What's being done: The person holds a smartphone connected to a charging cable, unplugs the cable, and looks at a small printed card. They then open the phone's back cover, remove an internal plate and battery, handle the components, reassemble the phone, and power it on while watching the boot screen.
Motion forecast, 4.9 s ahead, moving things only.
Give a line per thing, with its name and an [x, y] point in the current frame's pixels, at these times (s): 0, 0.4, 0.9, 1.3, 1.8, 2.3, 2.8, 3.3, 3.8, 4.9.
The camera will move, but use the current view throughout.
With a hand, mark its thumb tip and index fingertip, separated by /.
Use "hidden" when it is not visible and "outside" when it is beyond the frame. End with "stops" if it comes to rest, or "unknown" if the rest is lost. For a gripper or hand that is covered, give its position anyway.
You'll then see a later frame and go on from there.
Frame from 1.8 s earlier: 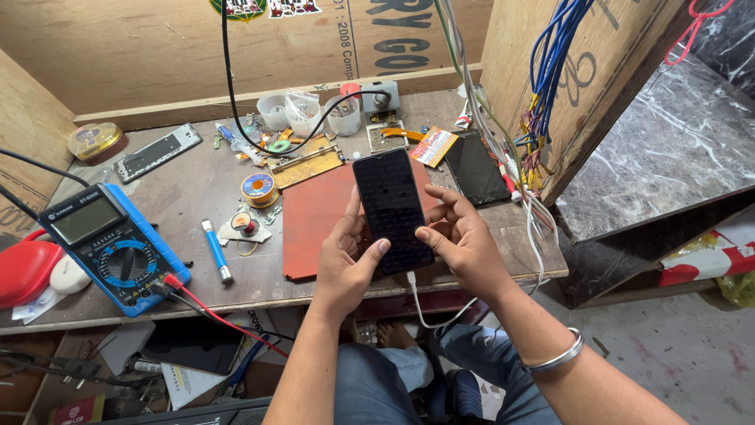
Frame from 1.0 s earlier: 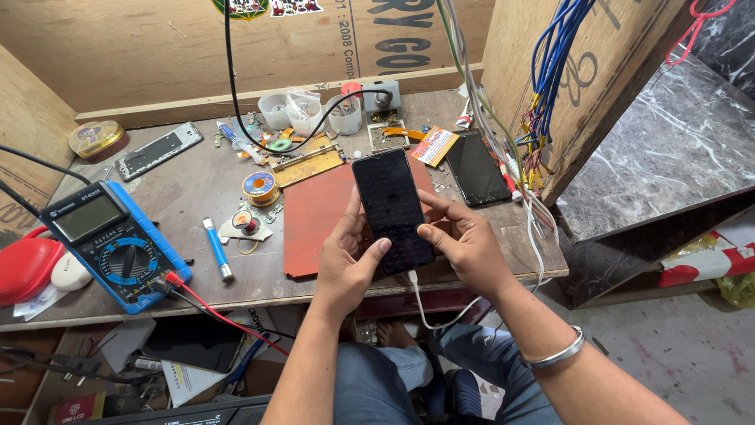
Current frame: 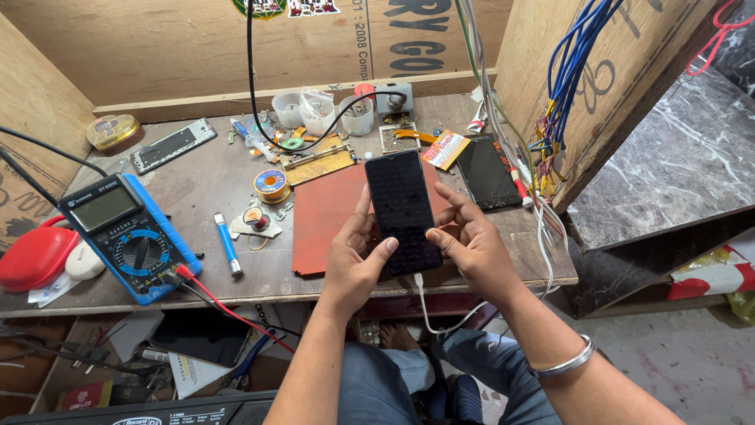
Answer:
smartphone: [402, 213] [382, 205] [359, 201] [353, 203] [351, 207] [342, 204] [367, 210] [369, 212] [369, 219] [370, 206]
white charging cable: [459, 323] [459, 327] [455, 301] [419, 239] [417, 240] [423, 250] [471, 307] [551, 395] [543, 277] [543, 277]
left hand: [395, 242]/[369, 185] [382, 237]/[339, 177] [368, 227]/[318, 184] [365, 224]/[311, 187] [360, 227]/[316, 189] [355, 223]/[310, 190] [374, 233]/[360, 202] [371, 227]/[365, 204] [360, 215]/[365, 197] [377, 209]/[362, 172]
right hand: [432, 236]/[436, 189] [466, 211]/[453, 185] [426, 254]/[421, 221] [429, 250]/[410, 223] [435, 254]/[411, 225] [439, 254]/[412, 227] [460, 251]/[446, 217] [600, 373]/[598, 322] [562, 389]/[552, 340] [403, 240]/[396, 200]

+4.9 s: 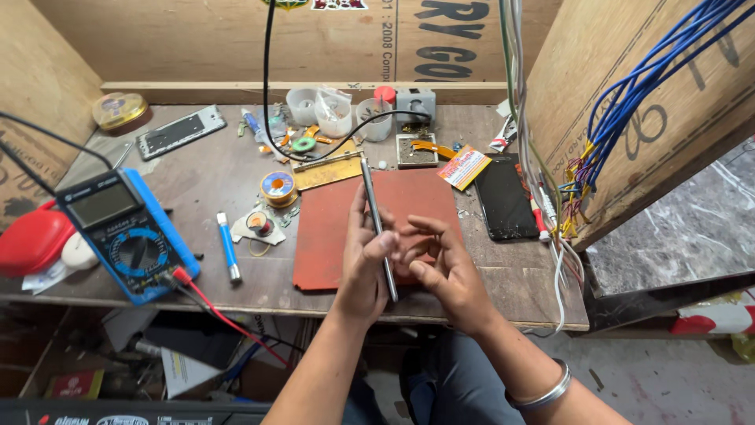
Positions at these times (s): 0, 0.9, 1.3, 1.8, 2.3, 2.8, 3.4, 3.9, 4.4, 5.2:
smartphone: [379, 229] [371, 231] [382, 233] [383, 231] [380, 227] [384, 226] [391, 226] [401, 234] [416, 232] [445, 262]
left hand: [386, 237]/[374, 189] [373, 236]/[363, 194] [391, 243]/[362, 191] [398, 241]/[358, 189] [402, 237]/[353, 189] [414, 236]/[351, 189] [424, 242]/[356, 193] [427, 245]/[372, 193] [414, 254]/[374, 193] [406, 266]/[413, 212]
right hand: [410, 270]/[407, 225] [397, 293]/[392, 228] [406, 292]/[393, 242] [410, 288]/[429, 282] [415, 285]/[431, 280] [423, 279]/[435, 273] [425, 263]/[435, 263] [426, 247]/[433, 254] [450, 237]/[450, 204] [473, 224]/[471, 195]

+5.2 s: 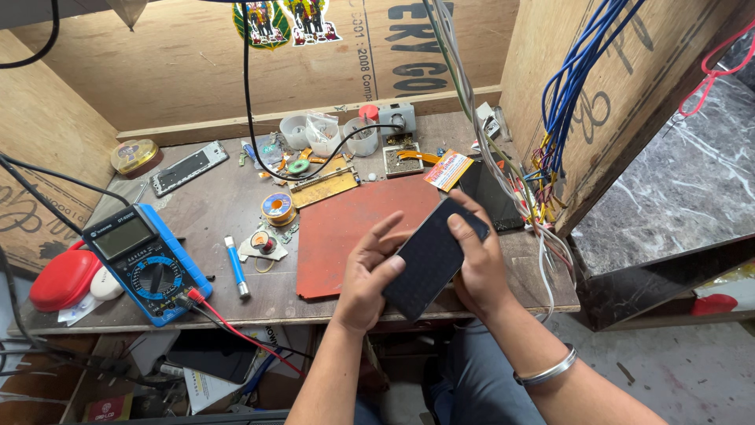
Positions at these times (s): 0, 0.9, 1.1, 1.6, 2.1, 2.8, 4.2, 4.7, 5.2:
smartphone: [434, 257] [408, 237] [405, 242] [408, 252] [407, 264] [409, 265] [414, 254] [419, 254] [415, 264]
left hand: [396, 264]/[399, 214] [369, 242]/[352, 206] [365, 245]/[352, 206] [361, 247]/[350, 206] [367, 248]/[368, 211] [365, 242]/[375, 226] [370, 251]/[365, 244] [367, 252]/[371, 251] [367, 264]/[369, 224]
right hand: [457, 219]/[454, 194] [431, 236]/[436, 216] [427, 241]/[422, 217] [426, 236]/[409, 241] [413, 283]/[393, 236] [409, 294]/[396, 231] [425, 301]/[418, 218] [429, 303]/[425, 214] [430, 310]/[416, 224]

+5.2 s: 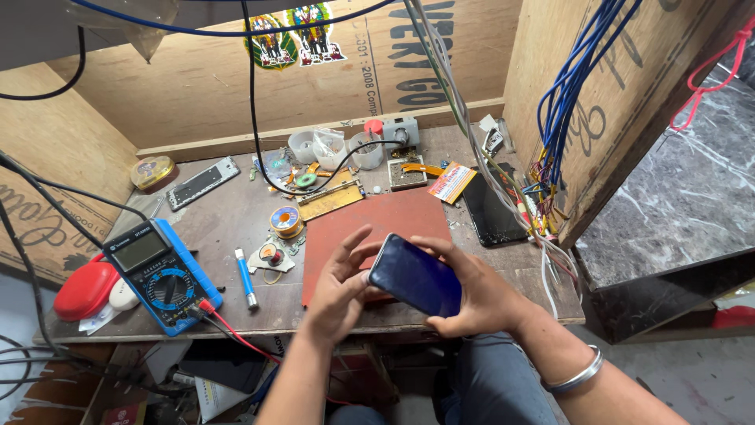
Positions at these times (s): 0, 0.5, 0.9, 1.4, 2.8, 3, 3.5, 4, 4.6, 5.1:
smartphone: [416, 276] [419, 280] [417, 285] [414, 238] [421, 243] [415, 242] [346, 243] [358, 239] [363, 243] [360, 247]
left hand: [369, 276]/[372, 236] [386, 277]/[397, 238] [379, 264]/[387, 245] [366, 251]/[365, 231] [419, 269]/[392, 226] [426, 285]/[385, 218] [361, 265]/[354, 222] [380, 259]/[340, 217] [382, 263]/[343, 217] [379, 265]/[349, 221]
right hand: [432, 322]/[417, 237] [438, 327]/[415, 241] [436, 323]/[415, 239] [441, 259]/[458, 195] [444, 255]/[453, 203] [435, 256]/[448, 202] [423, 252]/[414, 256] [403, 286]/[402, 255] [407, 277]/[398, 261] [404, 273]/[401, 267]

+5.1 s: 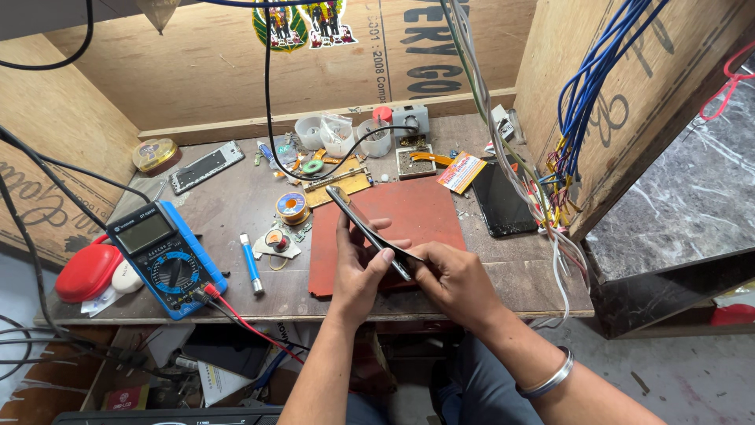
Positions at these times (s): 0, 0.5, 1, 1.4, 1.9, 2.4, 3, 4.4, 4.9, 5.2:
smartphone: [369, 235] [370, 245] [359, 248] [351, 246] [358, 245] [361, 241] [362, 243] [370, 238] [383, 235] [381, 236]
silver phone back cover: [376, 233] [372, 228] [360, 233] [352, 233] [360, 232] [361, 228] [362, 229] [375, 231] [386, 225] [385, 228]
left hand: [389, 254]/[358, 209] [375, 262]/[382, 227] [373, 249]/[377, 226] [352, 242]/[374, 225] [368, 244]/[379, 231] [373, 246]/[378, 222] [388, 255]/[386, 223] [385, 243]/[362, 207] [385, 242]/[362, 199] [383, 240]/[371, 205]
right hand: [414, 262]/[410, 256] [421, 260]/[415, 254] [413, 269]/[416, 265] [407, 267]/[402, 253] [408, 274]/[399, 255] [409, 269]/[397, 252] [412, 269]/[404, 256] [434, 251]/[427, 242] [443, 243]/[438, 236] [437, 246]/[436, 239]

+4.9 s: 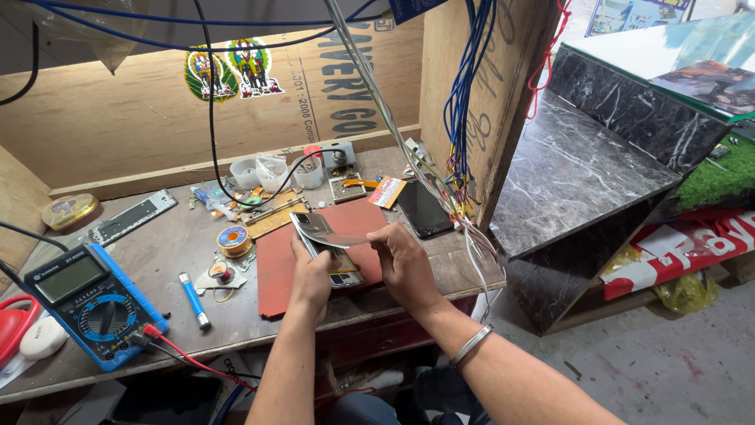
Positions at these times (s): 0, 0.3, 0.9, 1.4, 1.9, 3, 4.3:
silver phone back cover: [328, 234] [327, 236] [328, 246] [334, 234] [346, 229] [348, 237] [423, 178]
left hand: [329, 255]/[303, 222] [326, 254]/[312, 226] [326, 257]/[324, 231] [330, 260]/[326, 231] [334, 261]/[327, 227] [333, 267]/[328, 230] [323, 270]/[327, 235]
right hand: [379, 243]/[373, 235] [374, 246]/[372, 239] [358, 271]/[348, 255] [365, 255]/[366, 250] [374, 246]/[378, 244] [357, 238]/[346, 222] [412, 201]/[406, 199]

